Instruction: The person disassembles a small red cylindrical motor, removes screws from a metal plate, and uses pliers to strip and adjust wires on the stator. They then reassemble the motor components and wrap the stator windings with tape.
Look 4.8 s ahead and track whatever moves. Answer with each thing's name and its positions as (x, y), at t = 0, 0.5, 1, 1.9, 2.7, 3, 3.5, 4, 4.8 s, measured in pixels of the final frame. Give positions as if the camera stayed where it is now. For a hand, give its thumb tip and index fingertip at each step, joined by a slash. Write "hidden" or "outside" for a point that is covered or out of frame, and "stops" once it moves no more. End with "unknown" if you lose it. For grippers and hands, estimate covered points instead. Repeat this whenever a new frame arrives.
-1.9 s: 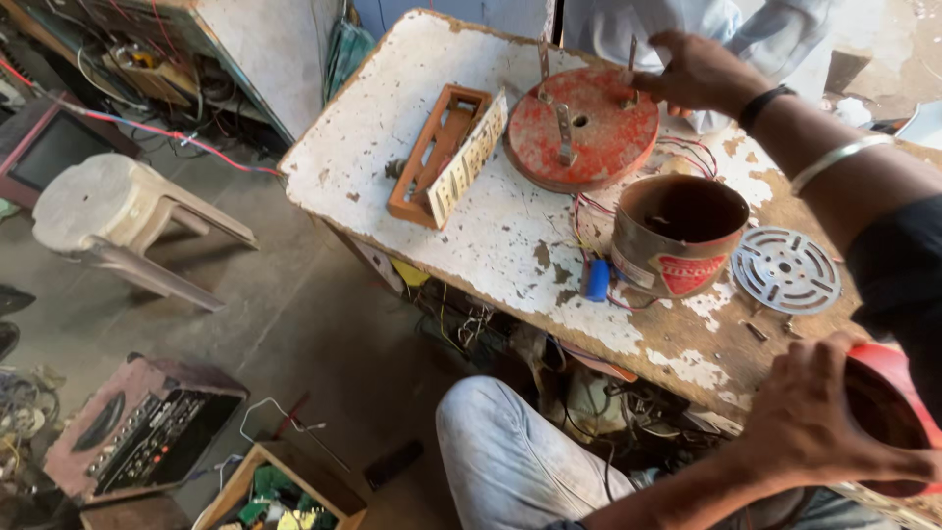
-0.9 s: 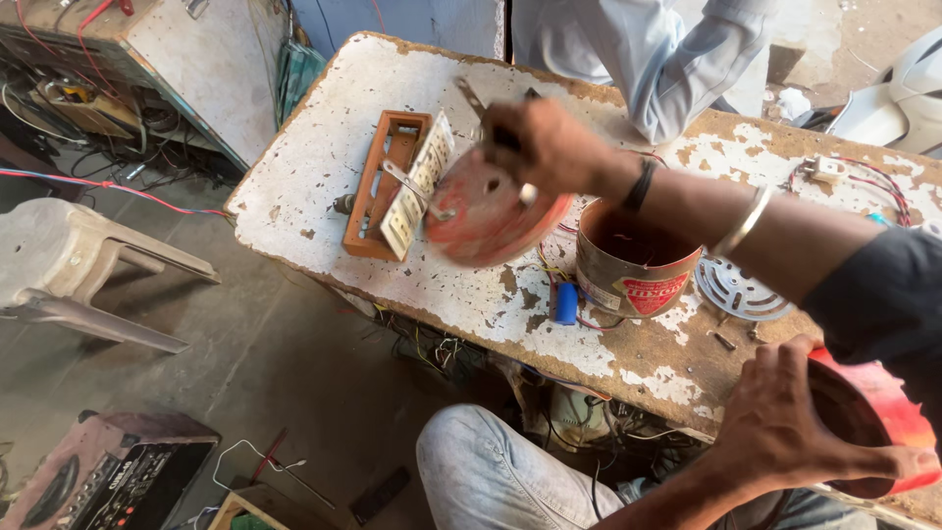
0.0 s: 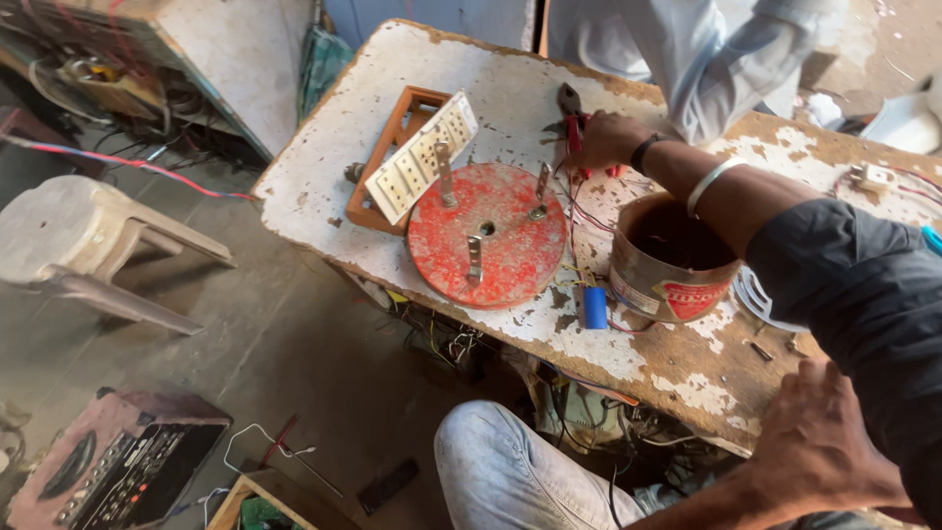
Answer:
red cylindrical motor with wires: (930, 447) (939, 443) outside outside outside outside outside outside outside
large red-handled combination pliers: (575, 127) outside outside outside outside outside outside outside outside
left hand: (940, 501)/(834, 395) outside/(851, 373) outside/(907, 361) outside/(842, 356) outside/(857, 336) outside/(890, 358) outside outside outside
right hand: (566, 167)/(594, 168) outside outside outside outside outside outside outside outside

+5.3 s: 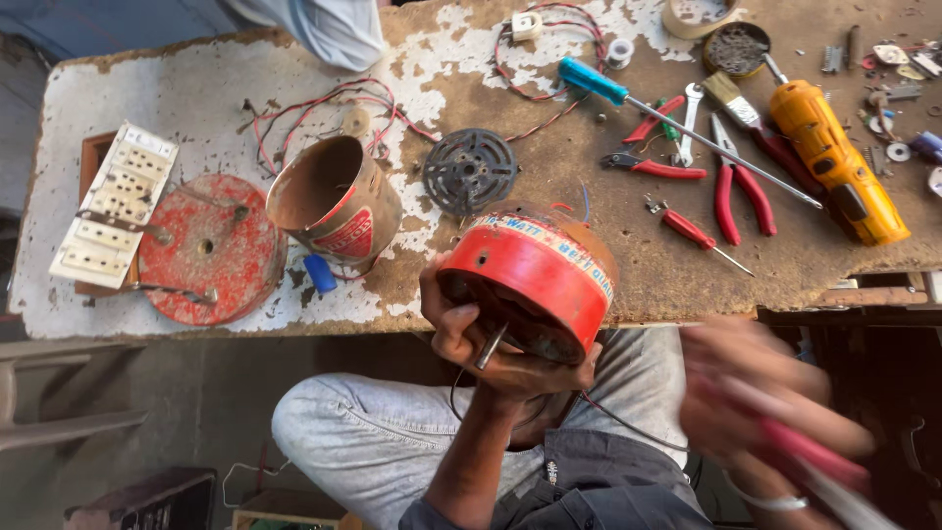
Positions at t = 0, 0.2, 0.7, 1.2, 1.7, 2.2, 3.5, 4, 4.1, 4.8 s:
red cylindrical motor with wires: (528, 287) (505, 283) (471, 275) (472, 260) (496, 269) (497, 278) (491, 270) (502, 272) (506, 279) (535, 303)
large red-handled combination pliers: (802, 456) (771, 293) (845, 455) (686, 449) (577, 252) (659, 442) (656, 315) (674, 369) (618, 245) (645, 294)
left hand: (596, 347)/(473, 312) (576, 332)/(454, 301) (528, 319)/(410, 286) (522, 317)/(421, 286) (528, 331)/(462, 279) (492, 326)/(449, 269) (539, 313)/(426, 274) (570, 341)/(427, 313) (578, 355)/(432, 324) (584, 369)/(487, 367)
right hand: (710, 377)/(705, 356) (695, 302)/(692, 288) (684, 377)/(726, 352) (608, 371)/(618, 336) (573, 317)/(582, 286) (579, 367)/(601, 363) (597, 334)/(621, 318) (589, 338)/(603, 309) (599, 320)/(606, 293) (627, 337)/(626, 309)

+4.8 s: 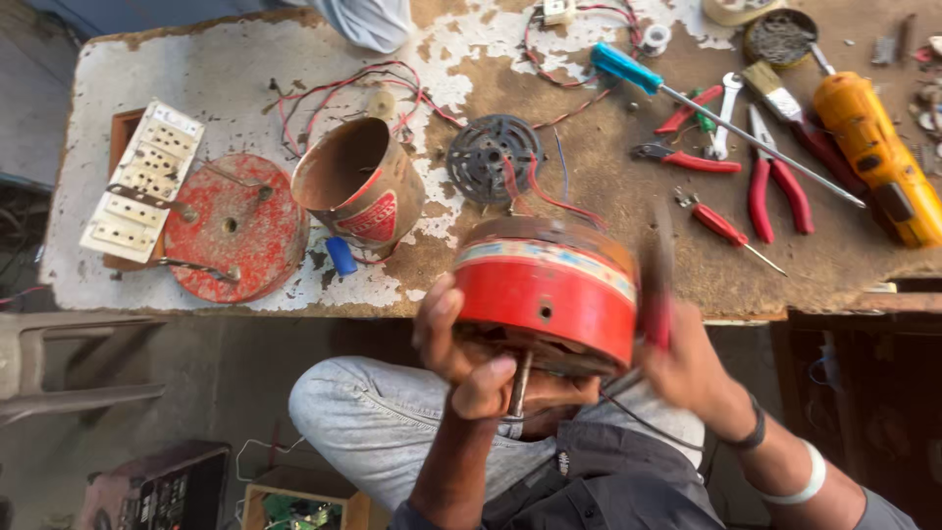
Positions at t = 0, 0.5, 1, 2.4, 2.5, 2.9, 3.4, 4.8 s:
red cylindrical motor with wires: (545, 294) (501, 281) (523, 278) (563, 319) (564, 321) (568, 325) (575, 299) (581, 357)
large red-handled combination pliers: (658, 287) (679, 286) (615, 480) (709, 212) stops
left hand: (594, 363)/(494, 359) (532, 360)/(449, 284) (454, 318)/(506, 254) (514, 370)/(537, 254) (518, 378)/(531, 249) (527, 379)/(504, 249) (490, 333)/(521, 242) (503, 360)/(594, 319)
right hand: (637, 331)/(638, 303) (623, 337)/(635, 310) (595, 397)/(602, 393) (560, 427)/(627, 243) (561, 412)/(625, 241) (580, 425)/(625, 242) (603, 354)/(622, 219) (646, 406)/(595, 260)

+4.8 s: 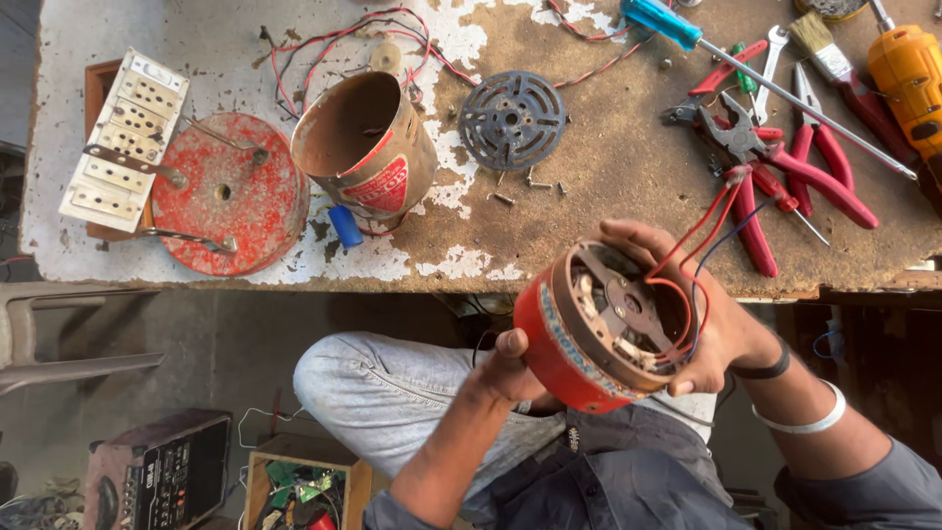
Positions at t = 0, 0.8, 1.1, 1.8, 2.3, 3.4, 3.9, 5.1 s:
red cylindrical motor with wires: (601, 327) (523, 271) (524, 252) (523, 256) (529, 254) (535, 260) (534, 258) (531, 294)
large red-handled combination pliers: (758, 165) (756, 144) (702, 204) (776, 197) (740, 408) (737, 365) (822, 417) (714, 208)
left hand: (516, 331)/(613, 284) (575, 325)/(445, 244) (572, 302)/(450, 232) (573, 296)/(455, 229) (590, 293)/(459, 231) (515, 284)/(490, 222) (487, 279)/(511, 242) (483, 311)/(505, 260)
right hand: (677, 382)/(617, 219) (753, 192)/(802, 147) (750, 185)/(753, 167) (727, 244)/(745, 189) (675, 320)/(672, 295) (684, 324)/(700, 295) (744, 332)/(771, 322) (705, 234)/(699, 180)

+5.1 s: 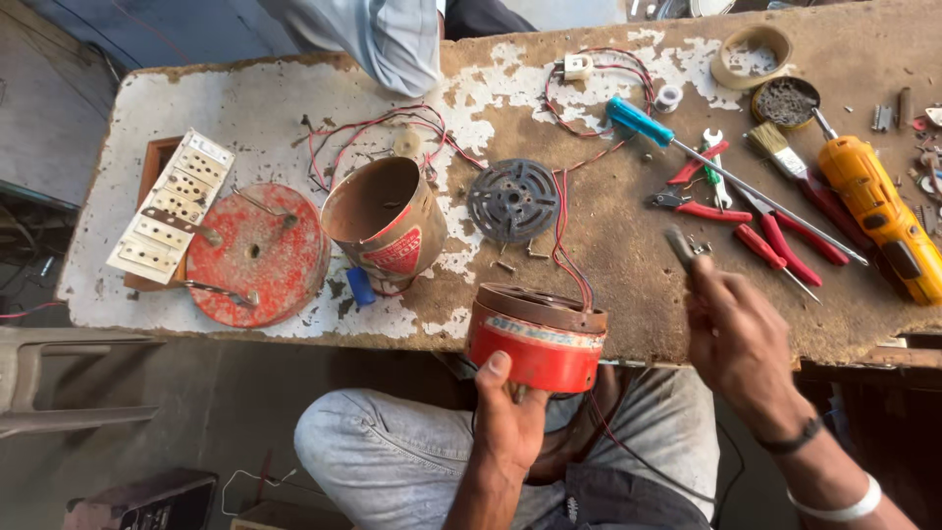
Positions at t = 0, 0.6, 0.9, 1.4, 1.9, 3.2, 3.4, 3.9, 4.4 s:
red cylindrical motor with wires: (537, 339) (551, 328) (598, 346) (555, 335) (543, 325) (544, 318) (548, 320) (549, 318) (566, 329)
large red-handled combination pliers: (695, 268) (724, 253) (724, 253) (724, 253) (744, 228) (682, 399) (652, 308) (644, 297) (668, 257)
left hand: (494, 349)/(515, 308) (583, 379)/(468, 302) (484, 352)/(542, 300) (472, 357)/(551, 298) (494, 356)/(516, 296) (557, 351)/(489, 290) (563, 352)/(496, 291) (540, 353)/(499, 293) (553, 374)/(501, 292)
right hand: (693, 294)/(685, 247) (641, 341)/(595, 265) (697, 351)/(609, 251) (679, 327)/(728, 204) (751, 266)/(772, 205) (676, 381)/(685, 326) (683, 327)/(684, 305) (679, 337)/(669, 294) (686, 310)/(668, 265)

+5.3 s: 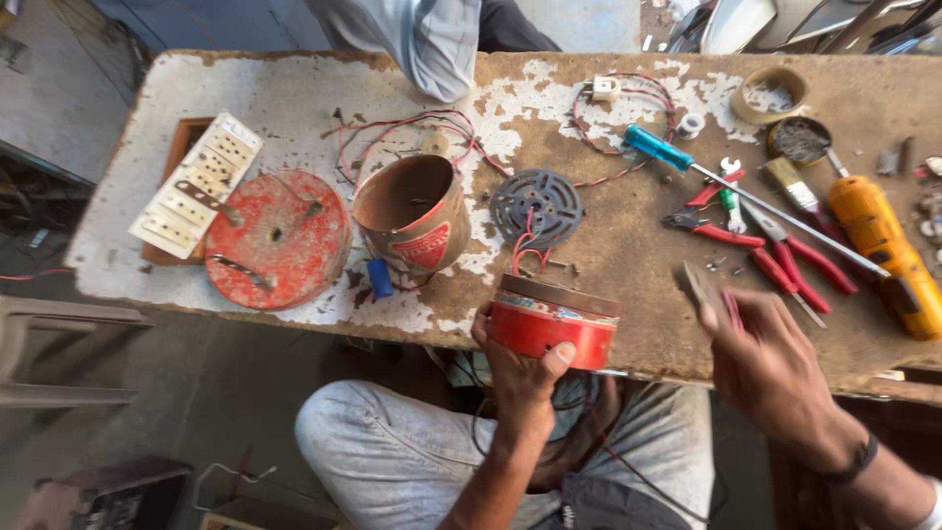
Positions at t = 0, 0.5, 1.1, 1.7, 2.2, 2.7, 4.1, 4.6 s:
red cylindrical motor with wires: (553, 322) (561, 312) (549, 323) (559, 325) (526, 311) (528, 300) (543, 316) (541, 293)
large red-handled combination pliers: (717, 306) (791, 449) (753, 300) (684, 316) (726, 358) (781, 435) (754, 333) (735, 428)
left hand: (563, 343)/(499, 293) (552, 339)/(510, 292) (527, 341)/(515, 294) (528, 370)/(530, 282) (570, 348)/(463, 287) (570, 347)/(471, 285) (546, 341)/(490, 269) (527, 335)/(492, 273)
right hand: (715, 347)/(693, 306) (715, 379)/(721, 364) (718, 300)/(721, 278) (701, 362)/(672, 342) (692, 357)/(697, 320) (676, 352)/(676, 324) (721, 302)/(703, 289) (691, 401)/(678, 342)

